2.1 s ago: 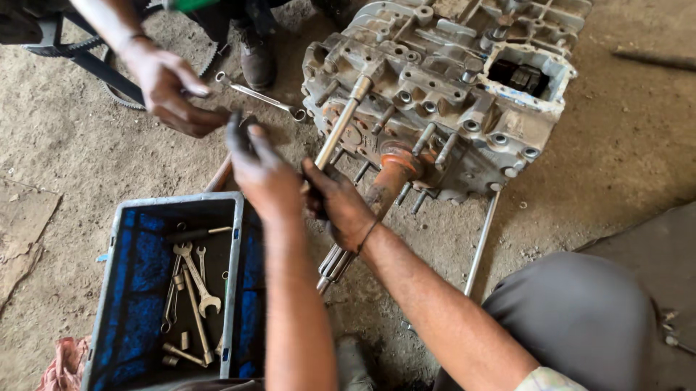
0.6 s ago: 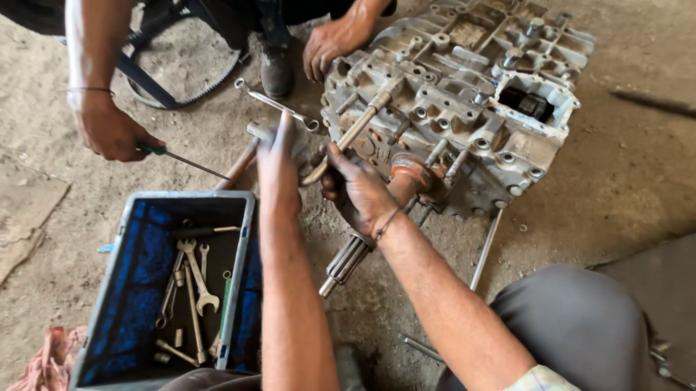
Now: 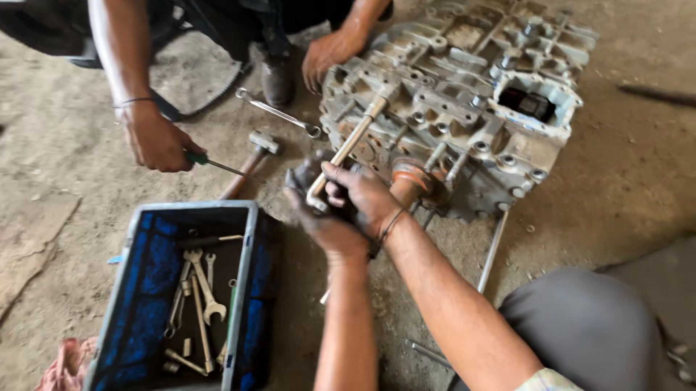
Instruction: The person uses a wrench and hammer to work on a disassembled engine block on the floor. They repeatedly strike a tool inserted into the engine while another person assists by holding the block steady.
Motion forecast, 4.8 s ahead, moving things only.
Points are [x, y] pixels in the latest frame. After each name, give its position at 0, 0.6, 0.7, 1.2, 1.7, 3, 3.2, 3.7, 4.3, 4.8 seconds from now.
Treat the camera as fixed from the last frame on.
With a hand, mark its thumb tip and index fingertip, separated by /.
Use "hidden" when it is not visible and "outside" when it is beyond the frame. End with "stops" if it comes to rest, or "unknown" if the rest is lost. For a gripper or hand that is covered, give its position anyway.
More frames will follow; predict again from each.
L-shaped socket wrench: [344, 151] [349, 141] [349, 148] [352, 152] [351, 150] [341, 149] [345, 153] [351, 155] [348, 159] [334, 177]
steel socket: [380, 103] [381, 105] [381, 105] [381, 107] [382, 108] [380, 111] [382, 109] [382, 110] [379, 111] [364, 124]
left hand: [278, 184]/[297, 158] [303, 158]/[268, 143] [277, 137]/[256, 123] [274, 143]/[257, 139] [261, 141]/[280, 140] [274, 131]/[250, 129] [273, 176]/[298, 164] [275, 191]/[279, 158] [269, 147]/[240, 141] [360, 108]/[337, 101]
right hand: [326, 159]/[324, 165] [334, 156]/[318, 162] [330, 154]/[312, 167] [331, 161]/[323, 179] [330, 163]/[324, 181] [322, 160]/[317, 175] [323, 158]/[316, 169] [330, 161]/[324, 175] [320, 173]/[318, 190] [304, 203]/[309, 212]

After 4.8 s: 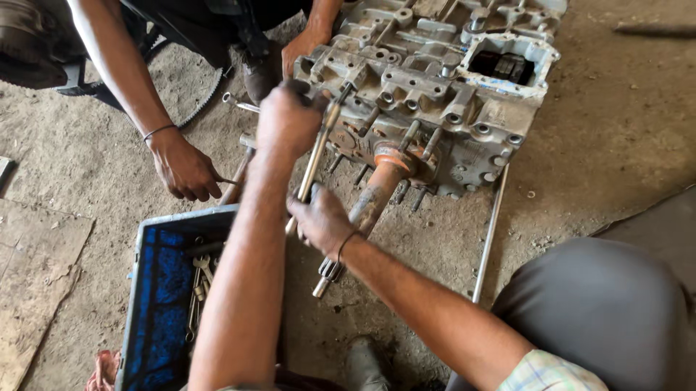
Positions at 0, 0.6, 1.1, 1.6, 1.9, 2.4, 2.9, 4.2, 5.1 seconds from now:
L-shaped socket wrench: [312, 168] [284, 186] [267, 168] [300, 200] [289, 152] [272, 178] [262, 180] [301, 120] [302, 121]
steel socket: [334, 111] [239, 20] [659, 152] [453, 119] [332, 100] [138, 70] hidden [312, 80] [321, 76]
steel bolt: [345, 93] hidden hidden outside outside hidden hidden hidden hidden
left hand: [326, 95]/[304, 91] [269, 48]/[271, 58] [657, 172]/[639, 170] [519, 38]/[502, 10] outside [144, 41]/[153, 53] [174, 67]/[188, 73] [278, 136]/[297, 140] [241, 128]/[261, 112]
right hand: [285, 198]/[293, 207] [269, 224]/[285, 224] [274, 211]/[286, 213] [292, 175]/[298, 182] [286, 183]/[296, 187] [271, 198]/[295, 203] [266, 196]/[289, 220] [285, 118]/[285, 142] [296, 106]/[284, 120]

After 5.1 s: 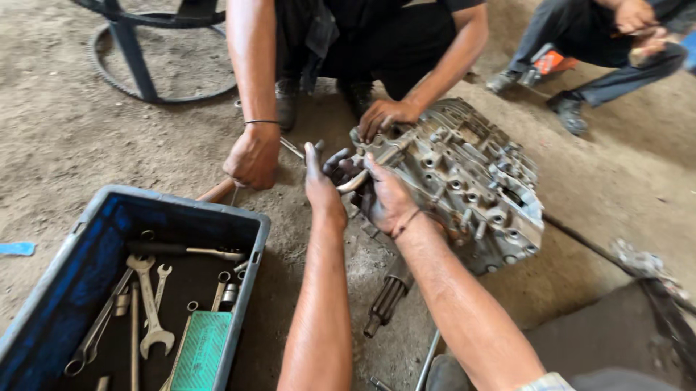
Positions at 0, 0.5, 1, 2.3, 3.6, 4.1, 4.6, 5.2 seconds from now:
left hand: [313, 149]/[330, 145] [329, 147]/[321, 148] [300, 168]/[315, 156] [355, 128]/[328, 108] [349, 152]/[314, 132] [334, 145]/[311, 130] [341, 134]/[313, 119] [335, 157]/[320, 139]
right hand: [370, 156]/[353, 162] [353, 171]/[333, 170] [340, 156]/[326, 172] [362, 170]/[347, 177] [362, 169]/[348, 177] [355, 178]/[344, 192] [363, 174]/[344, 185] [366, 162]/[346, 174]

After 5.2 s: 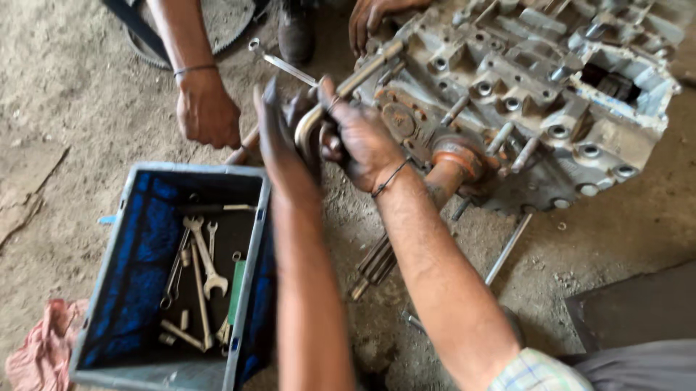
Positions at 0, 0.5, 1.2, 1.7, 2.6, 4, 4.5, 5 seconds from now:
L-shaped socket wrench: [343, 91] [353, 96] [346, 95] [358, 100] [291, 144] [343, 129] [324, 98] [326, 98]
steel socket: [395, 49] [391, 50] [393, 47] [395, 48] [284, 80] [353, 65] [366, 51] [367, 51]
left hand: [272, 89]/[270, 68] [270, 115]/[265, 83] [280, 71]/[283, 63] [280, 85]/[278, 87] [270, 89]/[319, 113] [342, 111]/[327, 101] [301, 127]/[286, 103] [313, 117]/[298, 109]
right hand: [328, 84]/[314, 105] [327, 93]/[319, 114] [340, 91]/[328, 107] [332, 101]/[334, 121] [354, 148]/[334, 133] [336, 131]/[318, 139] [308, 91]/[299, 107] [320, 91]/[304, 103]

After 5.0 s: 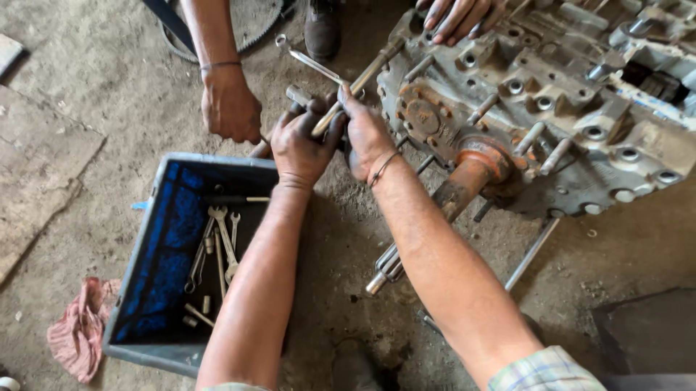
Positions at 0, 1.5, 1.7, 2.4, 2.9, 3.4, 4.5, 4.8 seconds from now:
L-shaped socket wrench: [350, 93] [342, 95] [345, 94] [361, 79] [358, 84] [353, 92] [363, 79] [351, 87]
left hand: [336, 113]/[322, 104] [275, 105]/[293, 90] [301, 112]/[283, 95] [300, 48]/[301, 48] [309, 69]/[299, 57] [282, 103]/[282, 79] [311, 62]/[268, 42] [289, 90]/[278, 66]
right hand: [344, 87]/[328, 99] [335, 88]/[319, 90] [330, 92]/[315, 92] [340, 91]/[322, 106] [332, 92]/[315, 101] [332, 93]/[321, 108] [344, 92]/[332, 100] [341, 86]/[325, 101]

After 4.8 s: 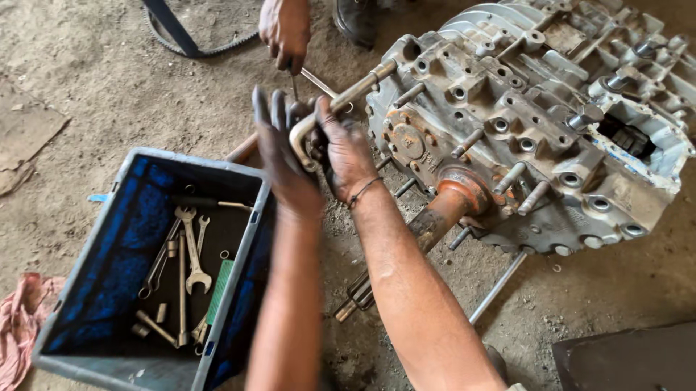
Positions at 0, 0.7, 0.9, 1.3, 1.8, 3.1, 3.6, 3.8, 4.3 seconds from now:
L-shaped socket wrench: [335, 104] [328, 95] [329, 103] [321, 106] [324, 102] [409, 96] [563, 178] [538, 154] [695, 296]
long steel bolt: hidden hidden hidden hidden hidden [400, 68] [386, 70] [372, 84] [636, 241]
left hand: [268, 103]/[260, 74] [276, 53]/[243, 34] [267, 108]/[261, 87] [254, 95]/[247, 79] [243, 65]/[245, 43] [313, 81]/[313, 81] [379, 70]/[372, 82] [346, 96]/[354, 107] [398, 124]/[402, 129]
right hand: [325, 102]/[307, 115] [329, 106]/[311, 112] [312, 102]/[298, 115] [316, 100]/[304, 110] [326, 103]/[306, 113] [372, 103]/[361, 105] [567, 170]/[532, 169] [512, 160]/[492, 161] [684, 287]/[653, 270]

